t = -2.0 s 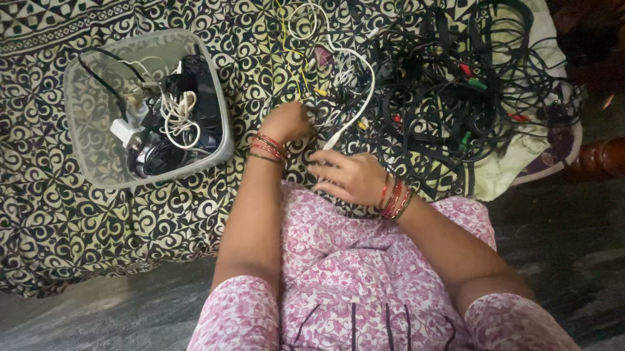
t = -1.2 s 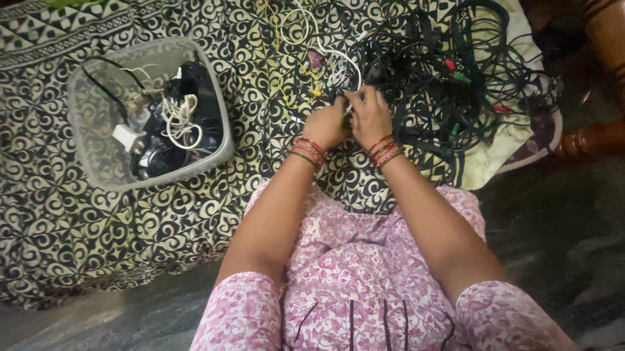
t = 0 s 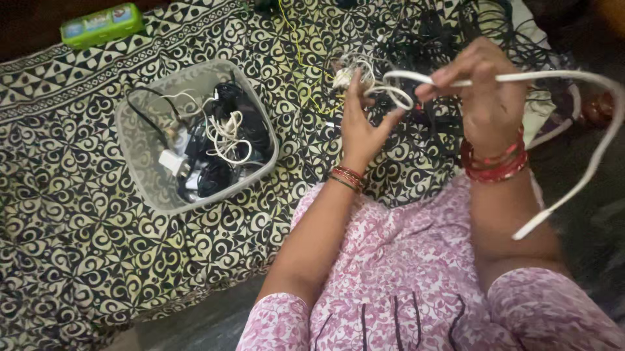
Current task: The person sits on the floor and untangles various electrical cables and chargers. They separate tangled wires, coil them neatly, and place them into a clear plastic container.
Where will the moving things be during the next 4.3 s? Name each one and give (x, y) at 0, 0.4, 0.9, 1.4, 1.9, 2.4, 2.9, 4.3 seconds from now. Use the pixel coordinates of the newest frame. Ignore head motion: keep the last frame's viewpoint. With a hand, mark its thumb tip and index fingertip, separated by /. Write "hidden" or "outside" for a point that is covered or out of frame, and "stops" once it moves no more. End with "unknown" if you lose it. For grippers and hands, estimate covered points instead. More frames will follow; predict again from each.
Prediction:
white charger with cable: (415, 78) (436, 37) (423, 59) (396, 88) (410, 92) (403, 96) (387, 130) (414, 110)
left hand: (398, 112)/(359, 78) (381, 88)/(373, 85) (387, 84)/(381, 82) (325, 57)/(314, 51) (361, 83)/(336, 49) (373, 113)/(373, 79) (374, 94)/(377, 80) (420, 114)/(420, 92)
right hand: (494, 64)/(453, 79) outside (464, 20)/(462, 18) (416, 103)/(417, 98) (454, 105)/(447, 101) (467, 68)/(476, 49) (397, 120)/(388, 107) (402, 146)/(399, 145)

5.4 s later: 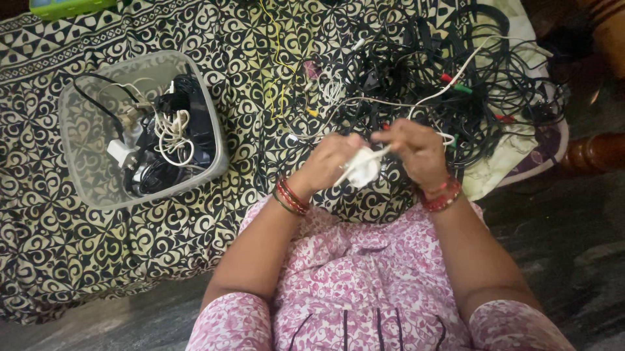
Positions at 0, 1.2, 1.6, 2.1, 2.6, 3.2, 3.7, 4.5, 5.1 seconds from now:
white charger with cable: (363, 167) (355, 146) (257, 106) (344, 139) (348, 141) (311, 110) (366, 161) (348, 146) (326, 111)
left hand: (358, 137)/(368, 163) (344, 122)/(351, 146) (232, 101)/(258, 98) (347, 115)/(344, 122) (336, 117)/(353, 132) (297, 89)/(306, 107) (364, 140)/(361, 153) (355, 125)/(346, 137) (307, 92)/(327, 107)
right hand: (391, 147)/(378, 135) (376, 133)/(363, 134) (323, 174)/(321, 181) (378, 154)/(375, 156) (358, 137)/(350, 135) (326, 185)/(325, 174) (385, 127)/(381, 126) (364, 147)/(370, 139) (338, 159)/(337, 150)

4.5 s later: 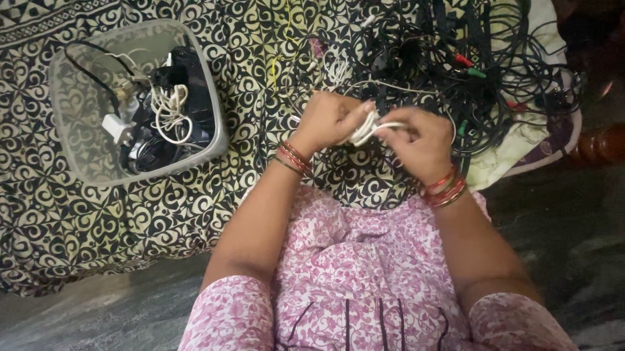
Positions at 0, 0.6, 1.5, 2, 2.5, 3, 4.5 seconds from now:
white charger with cable: (364, 128) (343, 88) (378, 117) (372, 107) (137, 97) (161, 146) (161, 146)
left hand: (370, 107)/(358, 119) (321, 69)/(340, 87) (365, 93)/(363, 92) (385, 106)/(389, 103) (161, 103)/(119, 79) (241, 92)/(225, 66) (362, 61)/(361, 70)
right hand: (379, 130)/(385, 122) (348, 142)/(348, 132) (380, 120)/(385, 90) (372, 129)/(421, 80) (401, 80)/(447, 48) (399, 78)/(437, 49) (367, 117)/(376, 116)

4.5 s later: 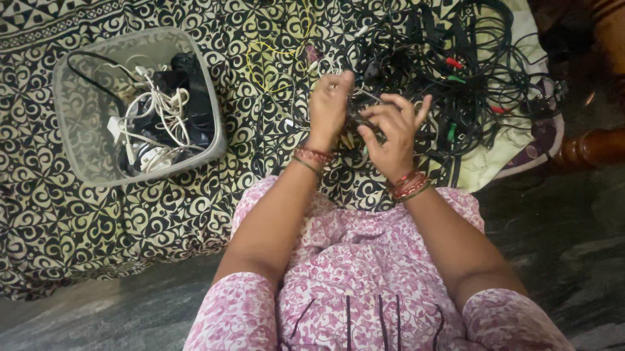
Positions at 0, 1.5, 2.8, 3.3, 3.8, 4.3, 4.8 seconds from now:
thin black audio cable with green plugs: (353, 115) (382, 113) (354, 106) (376, 113) (374, 112) (382, 107) (369, 102)
left hand: (353, 74)/(352, 83) (369, 107)/(364, 109) (335, 95)/(331, 97) (350, 84)/(360, 94) (374, 121)/(372, 91) (356, 99)/(362, 95) (352, 111)/(348, 90)
right hand: (359, 128)/(367, 127) (393, 116)/(398, 113) (428, 102)/(418, 95) (398, 108)/(395, 108) (394, 108)/(387, 110) (450, 84)/(444, 101) (413, 101)/(416, 101)

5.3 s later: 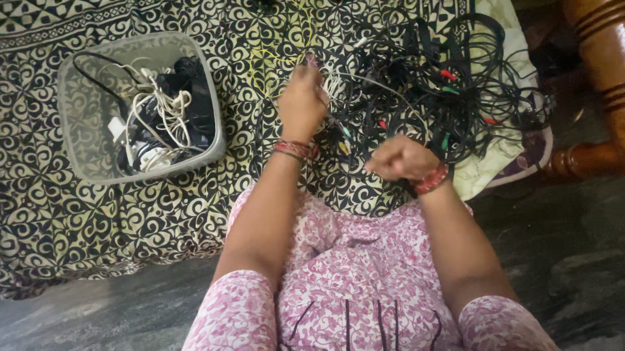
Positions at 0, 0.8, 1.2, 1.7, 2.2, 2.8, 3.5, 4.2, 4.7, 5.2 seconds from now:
thin black audio cable with green plugs: (342, 130) (345, 113) (367, 126) (357, 114) (347, 127) (355, 125) (368, 111) (339, 93) (360, 125) (383, 123)
left hand: (318, 88)/(318, 81) (330, 73)/(342, 95) (348, 88)/(351, 124) (337, 91)/(352, 92) (332, 128)/(330, 129) (360, 109)/(355, 81) (353, 104)/(350, 106) (324, 82)/(333, 88) (360, 128)/(371, 124) (358, 137)/(379, 123)
right hand: (400, 165)/(376, 171) (354, 133)/(360, 115) (393, 109)/(386, 114) (380, 119)/(379, 116) (508, 89)/(510, 92) (366, 125)/(362, 122) (405, 110)/(402, 113) (556, 117)/(551, 121) (373, 119)/(370, 110) (433, 97)/(430, 103)

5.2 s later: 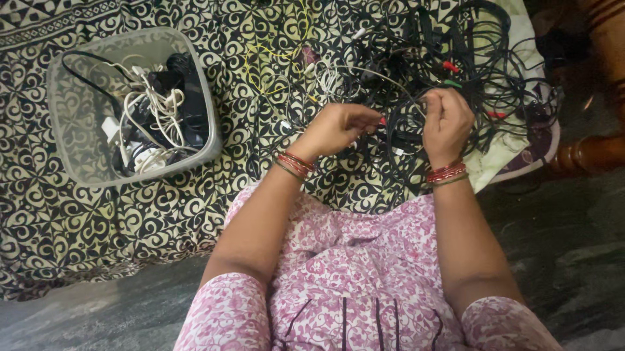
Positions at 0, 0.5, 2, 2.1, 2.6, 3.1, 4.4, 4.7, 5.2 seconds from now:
thin black audio cable with green plugs: (383, 117) (359, 97) (386, 128) (385, 128) (381, 122) (363, 110) (389, 122) (361, 98) (377, 109)
left hand: (358, 132)/(379, 117) (343, 99)/(353, 96) (378, 137)/(393, 128) (379, 131)/(393, 121) (370, 128)/(382, 118) (362, 112)/(371, 94) (384, 138)/(400, 115) (366, 112)/(368, 77) (377, 124)/(387, 103)
right hand: (434, 90)/(431, 96) (533, 71)/(522, 84) (400, 108)/(400, 104) (388, 109)/(386, 102) (392, 118)/(397, 114) (364, 134)/(364, 133) (392, 109)/(394, 104) (378, 119)/(378, 116) (378, 116)/(375, 115)

